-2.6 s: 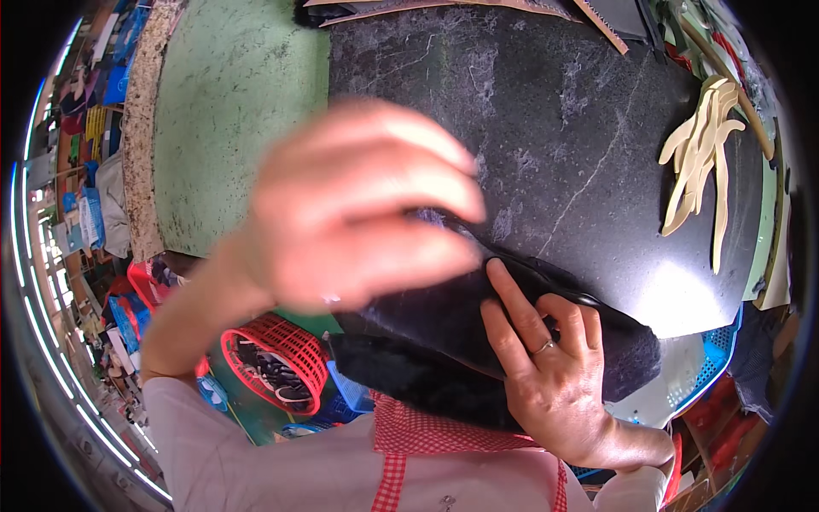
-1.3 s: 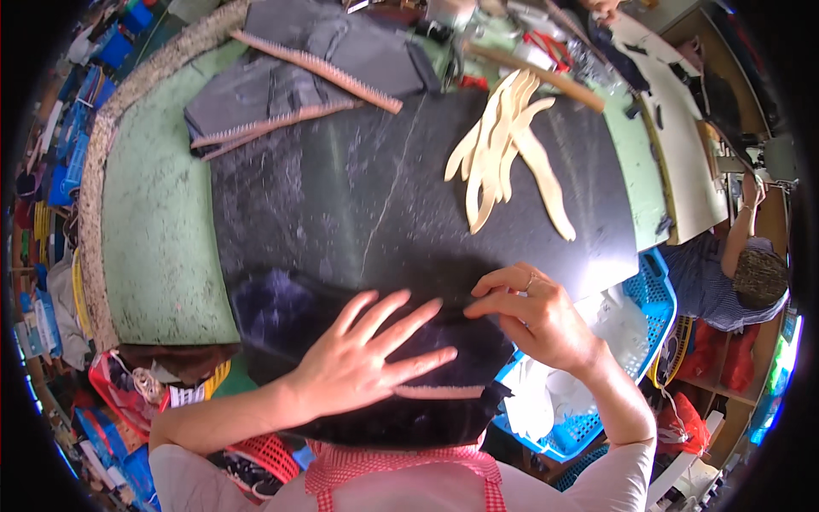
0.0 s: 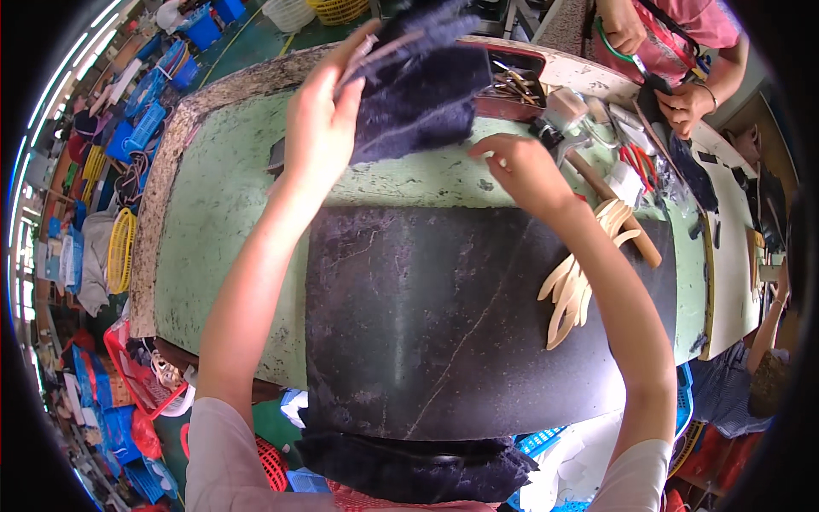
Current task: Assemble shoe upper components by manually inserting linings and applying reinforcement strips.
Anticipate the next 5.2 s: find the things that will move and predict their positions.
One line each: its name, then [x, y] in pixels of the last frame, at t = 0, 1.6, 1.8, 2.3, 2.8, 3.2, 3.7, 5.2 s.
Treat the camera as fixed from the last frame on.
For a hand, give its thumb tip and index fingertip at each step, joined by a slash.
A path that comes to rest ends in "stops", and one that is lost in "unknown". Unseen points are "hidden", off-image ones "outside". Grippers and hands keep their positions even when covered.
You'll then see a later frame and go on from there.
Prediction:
stack of dark fur-lined shoe uppers: [416, 470] [380, 469] [399, 471] [400, 482] [394, 479] [392, 478] [395, 480] [399, 486]
thin pen with blue tip: hidden hidden [407, 460] [461, 488] [469, 488] [485, 479] [493, 474] hidden
left hand: [358, 80]/[365, 31] [375, 476]/[405, 463] [405, 484]/[429, 461] [416, 475]/[416, 466] [402, 490]/[406, 484] [404, 487]/[407, 480] [415, 480]/[424, 456] [420, 472]/[418, 452]
right hand: [490, 161]/[476, 151] [366, 172]/[331, 138] [451, 473]/[458, 466] [453, 486]/[459, 495] [452, 471]/[456, 485] [464, 457]/[469, 472] [478, 451]/[479, 467] [476, 416]/[476, 427]

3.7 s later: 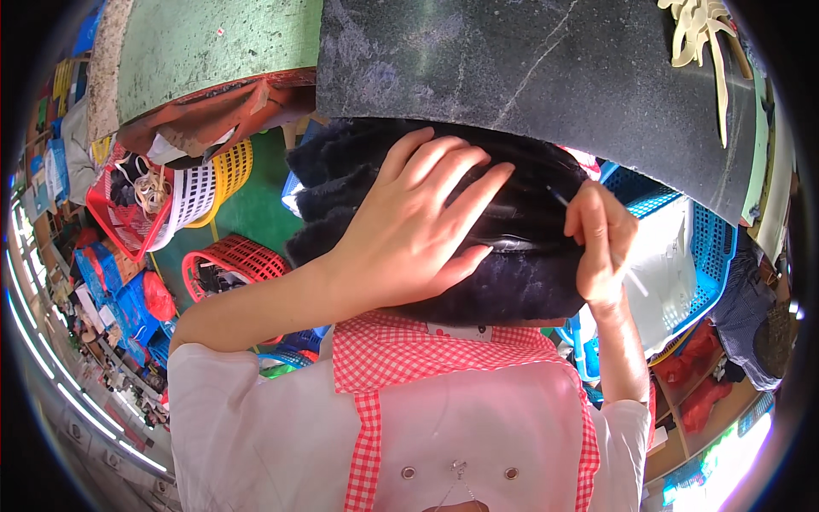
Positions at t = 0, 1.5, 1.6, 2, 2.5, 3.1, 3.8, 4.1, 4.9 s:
stack of dark fur-lined shoe uppers: [461, 228] [459, 239] [459, 239] [463, 264] [466, 295] [477, 303] [473, 235] [479, 233] hidden
thin pen with blue tip: [596, 241] hidden hidden hidden hidden [563, 202] hidden hidden hidden
left hand: [478, 244]/[500, 193] [482, 232]/[483, 193] [485, 231]/[485, 191] [470, 268]/[474, 231] [465, 319]/[498, 265] [466, 301]/[483, 251] [458, 258]/[511, 174] [447, 255]/[503, 163] [756, 220]/[765, 182]
right hand: [581, 194]/[572, 227] [564, 151]/[557, 173] [570, 151]/[561, 172] [585, 176]/[568, 202] [528, 179]/[528, 194] [569, 177]/[556, 196] unknown

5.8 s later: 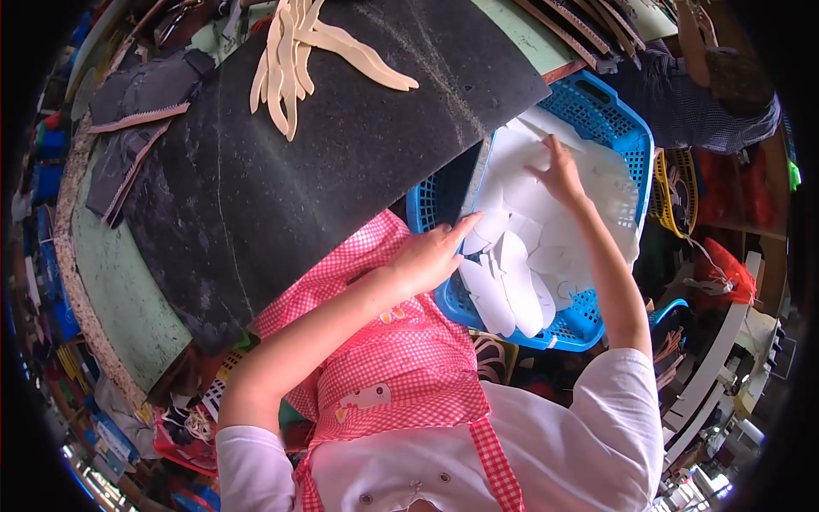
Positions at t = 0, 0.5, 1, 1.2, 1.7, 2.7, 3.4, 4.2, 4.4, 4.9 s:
grey shoe upper with fur lining: [147, 92] [147, 92] [147, 92] [147, 92] [147, 92] [147, 92] [132, 85] [192, 200] [173, 198] [184, 244]
bunch of white stiffener pieces: [557, 198] [537, 258] [535, 263] [571, 181] [487, 66] [494, 56] [454, 51] stops
white notched heel stiffener: hidden hidden hidden hidden hidden hidden hidden [230, 205] [218, 203] [202, 253]
left hand: [458, 258]/[478, 212] [449, 272]/[475, 218] [450, 274]/[469, 224] [462, 278]/[468, 224] [483, 158]/[506, 128] [515, 146]/[500, 84] [113, 91]/[120, 94] [183, 225]/[196, 219] [177, 233]/[193, 230] [201, 305]/[204, 269]
right hand: [529, 168]/[543, 145] [550, 257]/[549, 254] [577, 266]/[572, 221] [634, 179]/[637, 126] [523, 73]/[537, 50] [655, 36]/[650, 29] [449, 24]/[436, 24] [242, 219]/[243, 170] [227, 226]/[233, 179] [215, 216]/[227, 149]

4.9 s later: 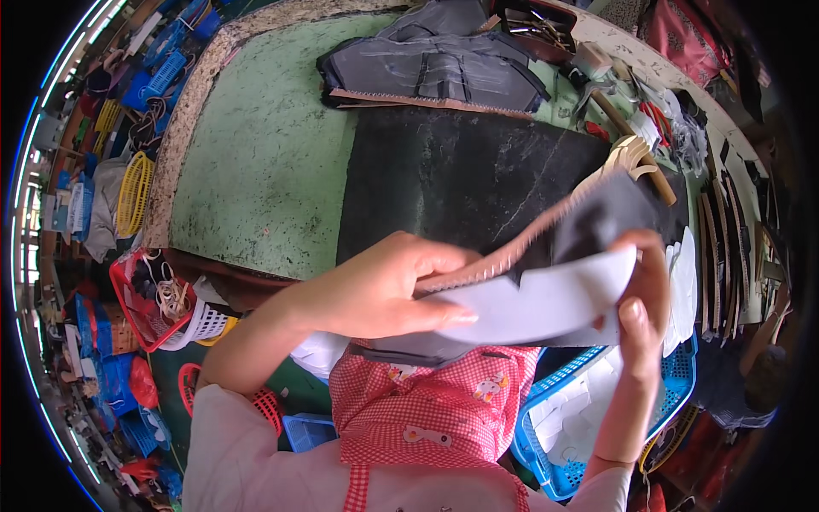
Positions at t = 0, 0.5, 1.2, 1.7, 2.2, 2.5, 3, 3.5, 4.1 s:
grey shoe upper with fur lining: [525, 275] [472, 341] [489, 308] [551, 204] [459, 313] [489, 322] stops
white notched heel stiffener: [537, 301] [471, 361] [514, 285] [506, 314] [497, 345] [468, 333] stops
bunch of beige strips: [627, 157] [627, 157] [627, 157] [627, 157] [627, 157] [611, 188] [605, 171] [602, 178] [608, 184]
left hand: [472, 321]/[481, 289] [450, 388]/[472, 357] [494, 277]/[475, 255] [408, 207]/[446, 160] [473, 370]/[481, 370] [558, 229]/[569, 204] [583, 162]/[581, 165] [578, 169]/[578, 160] [581, 162]/[578, 157]
right hand: [592, 304]/[600, 254] [545, 342]/[568, 321] [543, 288]/[557, 282] [554, 380]/[573, 379] [506, 269]/[504, 242] [610, 177]/[625, 185] [593, 167]/[603, 161] [594, 170]/[598, 167] [621, 173]/[615, 169]

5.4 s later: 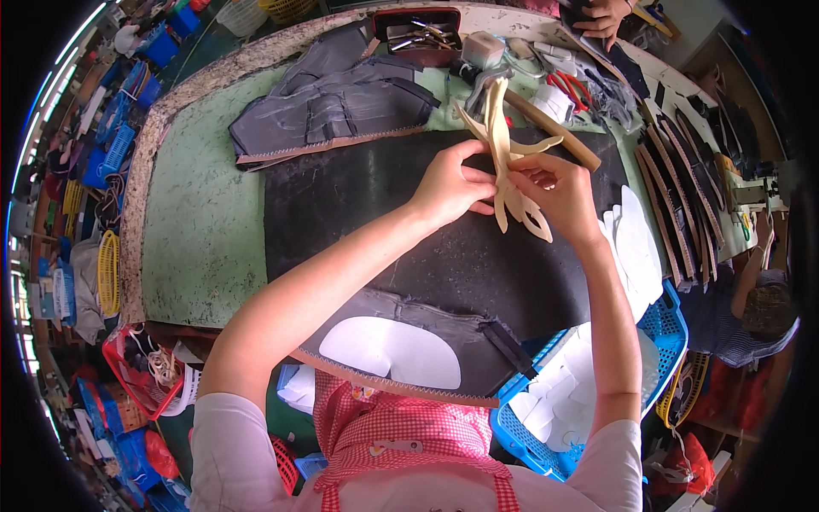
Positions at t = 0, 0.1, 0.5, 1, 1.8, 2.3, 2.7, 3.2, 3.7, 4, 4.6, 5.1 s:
bunch of beige strips: [504, 160] [501, 161] [509, 166] [511, 169] [513, 166] [513, 172] [527, 172] [517, 167] [495, 171] stops
single beige strip: hidden hidden hidden hidden hidden hidden [560, 220] [633, 227] [588, 278] [515, 290] [388, 304] [398, 309]
left hand: [493, 188]/[496, 150] [494, 190]/[499, 151] [495, 191]/[501, 156] [496, 185]/[503, 156] [504, 176]/[509, 154] [497, 172]/[502, 153] [506, 176]/[516, 161] [506, 177]/[511, 169] [364, 280]/[384, 234] [343, 367]/[353, 346] [358, 373]/[368, 356] [341, 366]/[365, 322]
right hand: [513, 177]/[518, 163] [509, 181]/[515, 169] [515, 182]/[515, 171] [520, 177]/[525, 170] [514, 174]/[523, 167] [532, 178]/[545, 181] [566, 183]/[570, 179] [657, 188]/[651, 185] [604, 268]/[582, 240] [496, 340]/[523, 321] [375, 308]/[381, 302] [443, 309]/[438, 294]

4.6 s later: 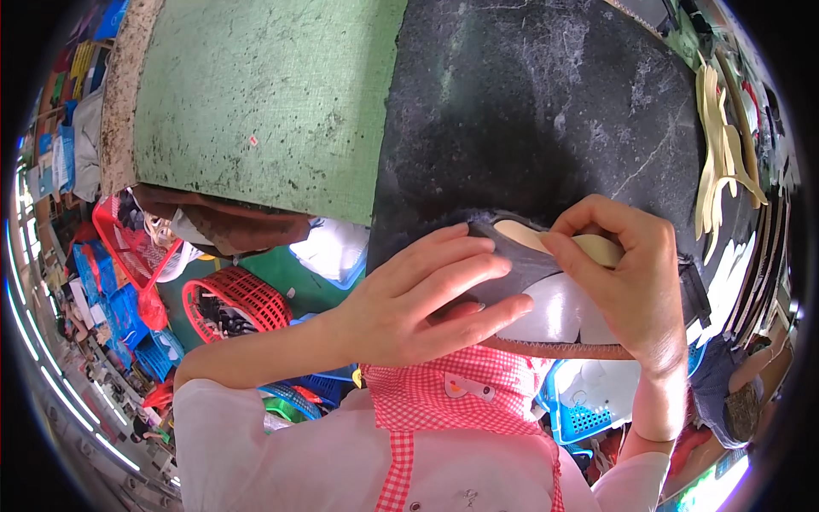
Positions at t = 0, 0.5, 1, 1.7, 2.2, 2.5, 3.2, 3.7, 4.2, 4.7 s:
grey shoe upper with fur lining: [544, 282] [547, 281] [544, 285] [660, 230] [594, 247] [573, 204] [530, 240] [521, 216] [518, 226] [526, 240]
white notched heel stiffener: [563, 311] [572, 304] [608, 307] [700, 239] [635, 264] [599, 276] [571, 268] [548, 261] hidden hidden
single beige strip: [576, 246] [576, 252] [575, 250] [695, 161] [629, 201] [594, 219] hidden hidden hidden hidden
left hand: [476, 315]/[514, 306] [462, 306]/[525, 253] [548, 333]/[585, 287] [611, 270]/[647, 241] [621, 264]/[647, 224] [530, 319]/[580, 299] [539, 331]/[557, 272] [483, 156]/[496, 122] [514, 151]/[563, 110] [614, 305]/[650, 247]
right hand: [554, 244]/[562, 236] [622, 276]/[629, 257] [660, 271]/[667, 257] [676, 305]/[700, 282] [671, 282]/[678, 258] [620, 324]/[623, 304] [621, 282]/[625, 258] [590, 304]/[592, 226] [531, 293]/[536, 267] [646, 290]/[657, 253]

